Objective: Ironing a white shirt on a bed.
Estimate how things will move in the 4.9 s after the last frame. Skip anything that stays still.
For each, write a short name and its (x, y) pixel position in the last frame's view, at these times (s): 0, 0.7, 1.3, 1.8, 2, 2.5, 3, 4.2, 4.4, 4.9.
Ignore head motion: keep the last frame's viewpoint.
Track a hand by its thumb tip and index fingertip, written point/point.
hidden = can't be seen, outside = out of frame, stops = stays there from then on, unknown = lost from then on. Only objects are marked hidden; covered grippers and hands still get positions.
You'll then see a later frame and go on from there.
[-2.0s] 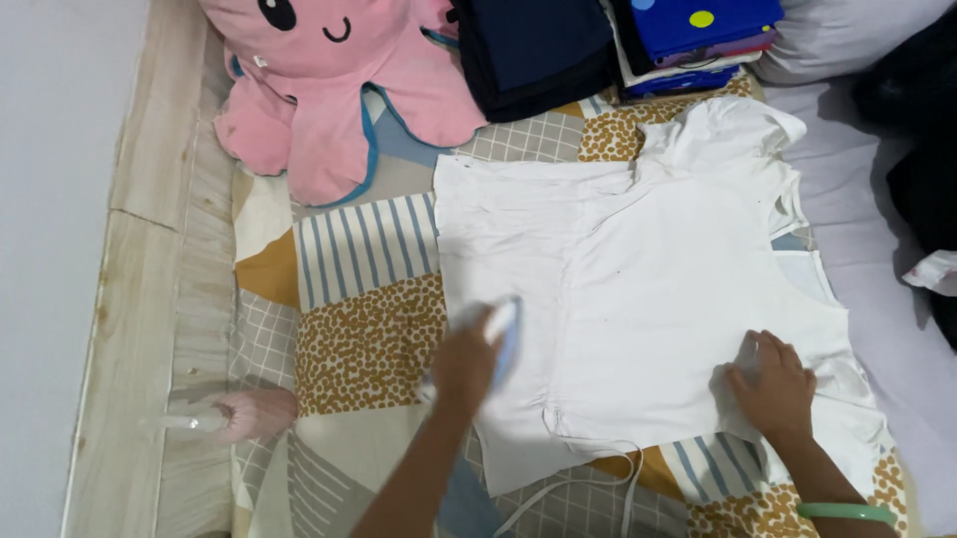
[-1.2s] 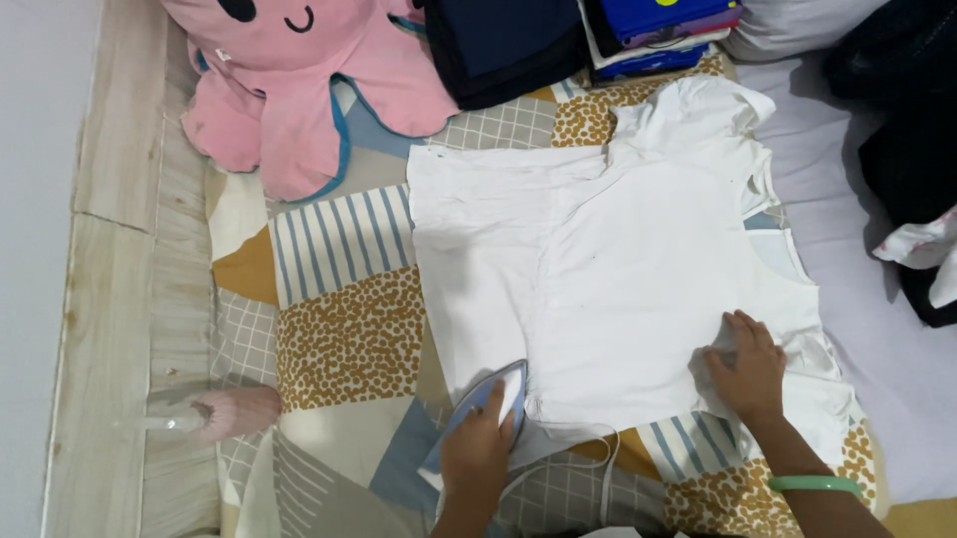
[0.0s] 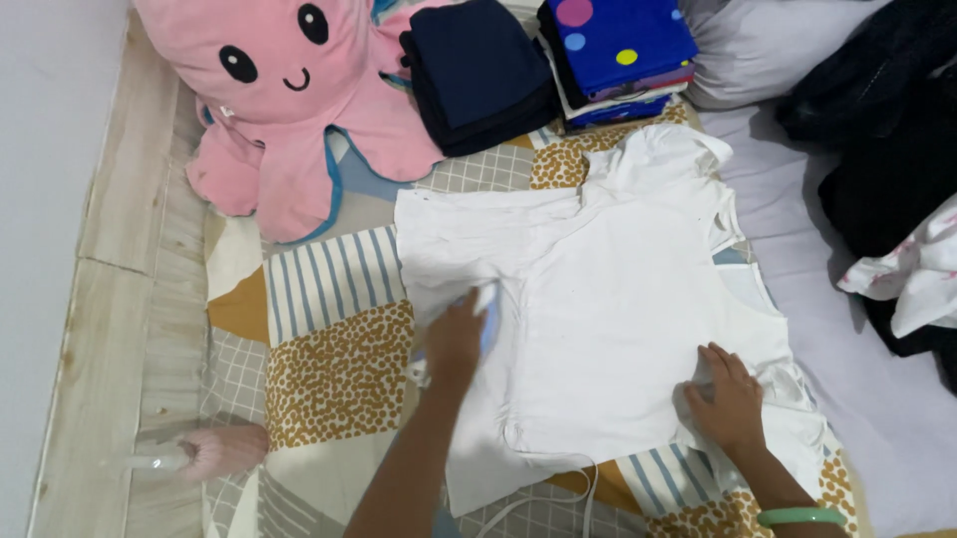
blue and white iron: (461, 332) (293, 292) (310, 312) (310, 312) (310, 312) (322, 298) (487, 351) (531, 329) (485, 292) (512, 284)
white shirt: (598, 321) (598, 321) (596, 321) (609, 407) (601, 401) (610, 383) (616, 376) (623, 359) (620, 351) (624, 343)
left hand: (486, 315)/(473, 288) (304, 308)/(283, 303) (448, 437)/(428, 442) outside/(413, 535) (388, 422)/(373, 418) (338, 305)/(320, 304) (510, 336)/(488, 316) (560, 345)/(546, 326) (506, 292)/(485, 276) (529, 282)/(514, 261)
right hand: (688, 387)/(705, 346) (784, 379)/(813, 366) (784, 406)/(788, 401) (835, 533)/(854, 506) (833, 453)/(846, 428) (778, 329)/(793, 328) (630, 293)/(621, 280) (576, 230)/(577, 227) (583, 227)/(583, 225) (586, 235)/(581, 216)

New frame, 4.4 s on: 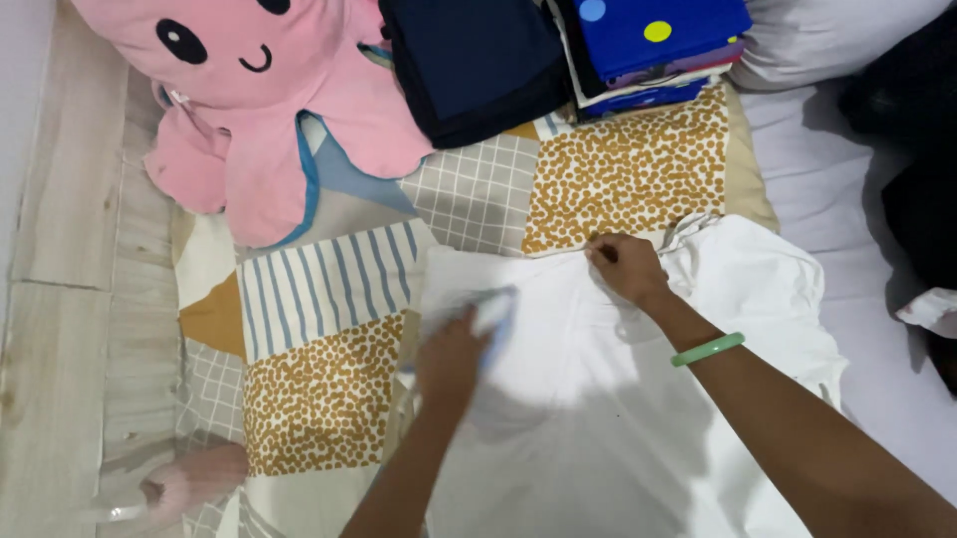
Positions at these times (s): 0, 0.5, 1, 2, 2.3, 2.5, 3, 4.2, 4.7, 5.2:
blue and white iron: (467, 336) (498, 328) (441, 382) (430, 315) (481, 306) (516, 284) (508, 276) (490, 326) (474, 422) (503, 349)
white shirt: (621, 396) (626, 390) (608, 385) (615, 382) (614, 391) (607, 391) (604, 381) (615, 393) (601, 444) (601, 444)
left hand: (490, 335)/(468, 315) (519, 324)/(503, 296) (471, 374)/(442, 352) (458, 296)/(433, 288) (513, 307)/(491, 274) (553, 296)/(534, 276) (546, 286)/(528, 267) (532, 316)/(509, 306) (514, 417)/(489, 392) (545, 335)/(521, 322)
right hand: (585, 255)/(587, 250) (589, 266)/(584, 242) (504, 270)/(507, 247) (593, 274)/(597, 260) (600, 260)/(606, 258) (602, 260)/(609, 259) (602, 260)/(608, 259) (597, 274)/(602, 269) (569, 382)/(573, 335) (570, 409)/(576, 354)

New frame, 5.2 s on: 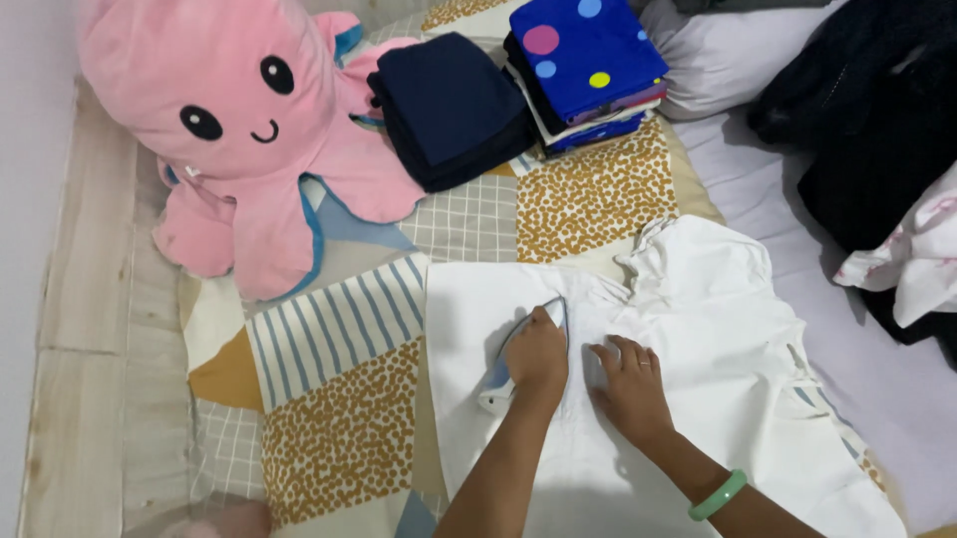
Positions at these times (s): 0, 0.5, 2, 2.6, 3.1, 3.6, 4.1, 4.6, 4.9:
blue and white iron: (529, 351) (460, 436) (500, 496) (505, 394) (598, 344) (620, 358) (605, 314) (617, 297) (640, 416)
white shirt: (636, 396) (636, 396) (636, 396) (636, 396) (640, 403) (651, 383) (639, 367) (640, 382) (643, 385)
left hand: (562, 334)/(540, 327) (480, 427)/(462, 408) (520, 483)/(500, 465) (520, 364)/(491, 344) (615, 315)/(589, 302) (653, 353)/(626, 337) (637, 316)/(620, 290) (654, 294)/(631, 279) (679, 417)/(652, 395)
right hand: (596, 394)/(593, 343) (629, 431)/(632, 381) (644, 438)/(651, 389) (709, 374)/(727, 335) (770, 298)/(779, 303) (664, 286)/(649, 259) (690, 255)/(688, 248) (743, 297)/(777, 263) (787, 324)/(791, 323)

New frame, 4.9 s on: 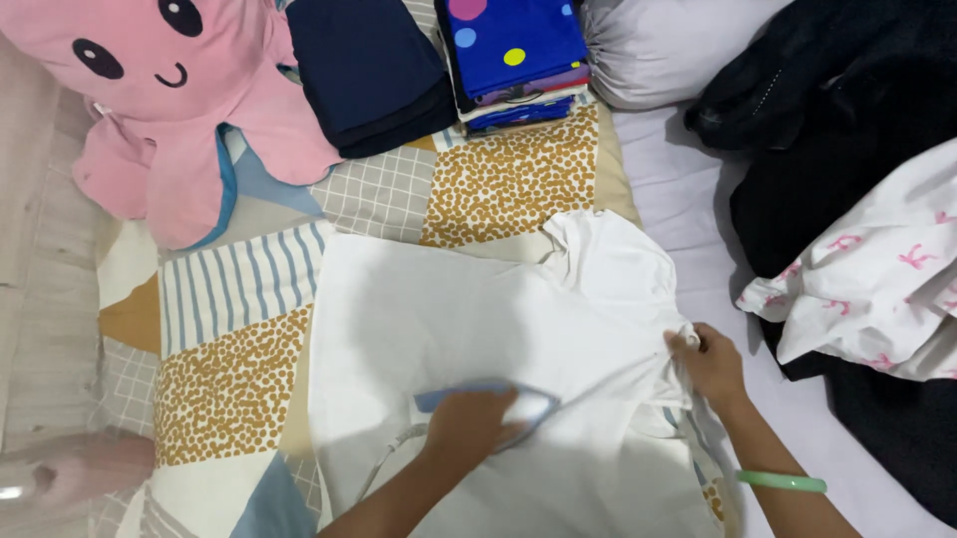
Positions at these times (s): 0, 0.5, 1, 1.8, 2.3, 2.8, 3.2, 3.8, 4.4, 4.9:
blue and white iron: (487, 412) (512, 372) (504, 349) (546, 388) (557, 348) (622, 329) (580, 377) (476, 315) (377, 406) (178, 315)
white shirt: (501, 381) (521, 406) (521, 406) (521, 406) (511, 380) (512, 378) (507, 380) (516, 386) (506, 386) (506, 386)
left hand: (523, 419)/(507, 392) (544, 364)/(523, 341) (544, 345)/(521, 323) (575, 415)/(573, 384) (601, 359)/(586, 335) (673, 322)/(667, 314) (626, 392)/(611, 370) (516, 307)/(493, 288) (409, 402)/(388, 382) (154, 322)/(143, 324)
right hand: (665, 336)/(676, 334) (673, 378)/(706, 357) (636, 450)/(646, 437) (674, 426)/(683, 423) (678, 318)/(676, 302) (707, 360)/(722, 344) (707, 354)/(711, 339) (683, 337)/(694, 339) (592, 394)/(623, 342) (633, 383)/(657, 348)

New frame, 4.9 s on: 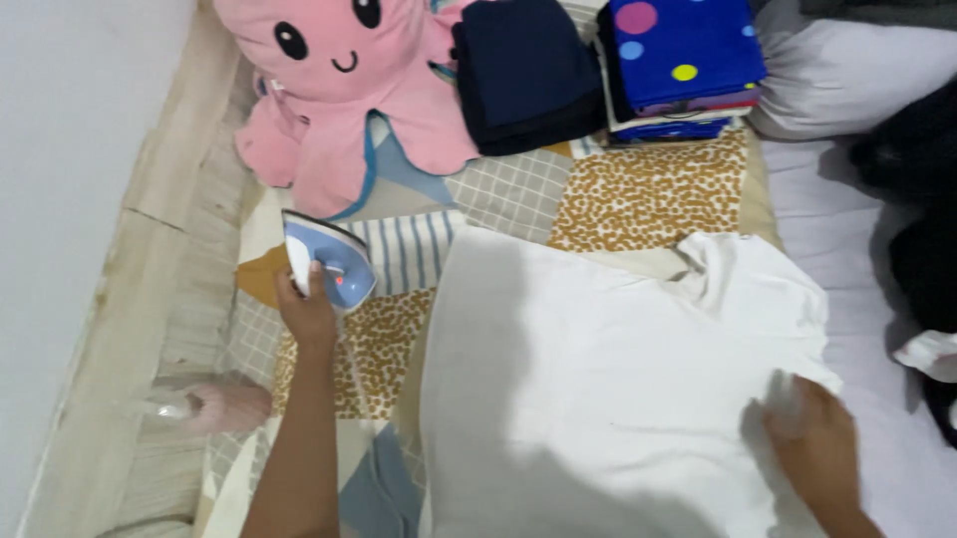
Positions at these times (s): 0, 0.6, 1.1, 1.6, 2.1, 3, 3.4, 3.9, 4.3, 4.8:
blue and white iron: (329, 265) (306, 295) (310, 276) stops
white shirt: (621, 389) (614, 391) (602, 392) (576, 420) (592, 411) (585, 400) (578, 403) (572, 410) (582, 415) (582, 415)
pink spray bottle: (217, 407) (217, 407) (217, 407) (217, 407) (217, 407) (217, 407) (217, 407) (217, 407) (217, 407) (222, 388)
left hand: (317, 266)/(306, 266) (307, 313)/(286, 306) (437, 344)/(410, 348) unknown
right hand: (762, 411)/(795, 379) (794, 377)/(813, 389) (794, 381)/(822, 378) (741, 452)/(767, 421) (716, 404)/(766, 350) (740, 402)/(761, 357) (582, 396)/(576, 350) (609, 398)/(594, 371) (666, 408)/(676, 379) (691, 397)/(702, 369)

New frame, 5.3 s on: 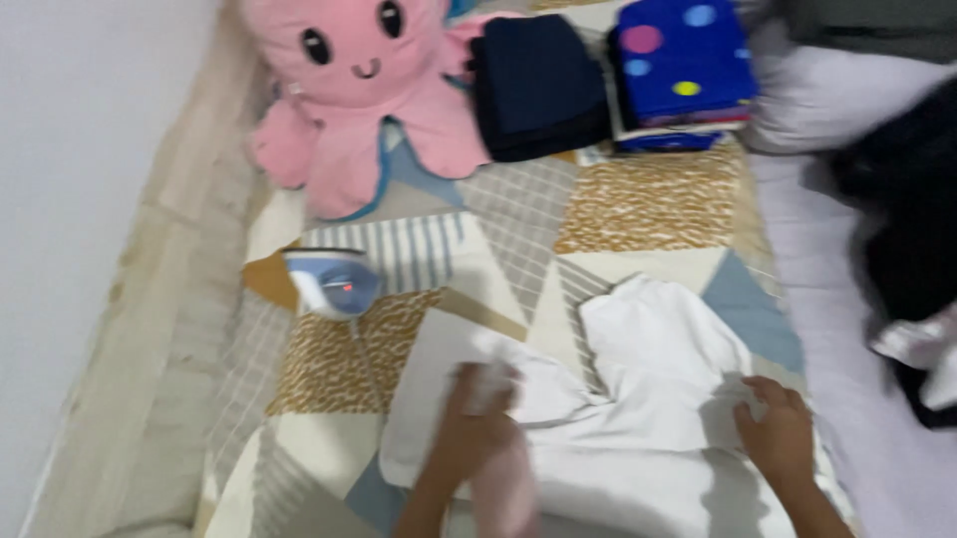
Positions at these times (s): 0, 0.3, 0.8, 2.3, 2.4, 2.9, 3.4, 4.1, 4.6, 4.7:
blue and white iron: (333, 282) (333, 282) (333, 282) (659, 343) (667, 342) (632, 308) (657, 324) (579, 322) (382, 220) (347, 227)
pink spray bottle: (502, 463) (561, 452) (269, 404) (271, 343) stops
left hand: (498, 386)/(481, 359) (585, 369)/(579, 370) (259, 374)/(209, 383) (702, 374)/(689, 349) (706, 375)/(695, 351) (663, 321)/(644, 297) (680, 353)/(671, 327) (606, 333)/(592, 308) (376, 228)/(366, 222) (349, 240)/(339, 236)
right hand: (738, 407)/(747, 381) (752, 419)/(769, 394) (729, 409)/(749, 388) (738, 400)/(751, 395) (735, 401)/(754, 395) (741, 402)/(761, 396) (750, 408)/(767, 394) (753, 410)/(769, 398) (788, 436)/(805, 436) (802, 450)/(822, 454)

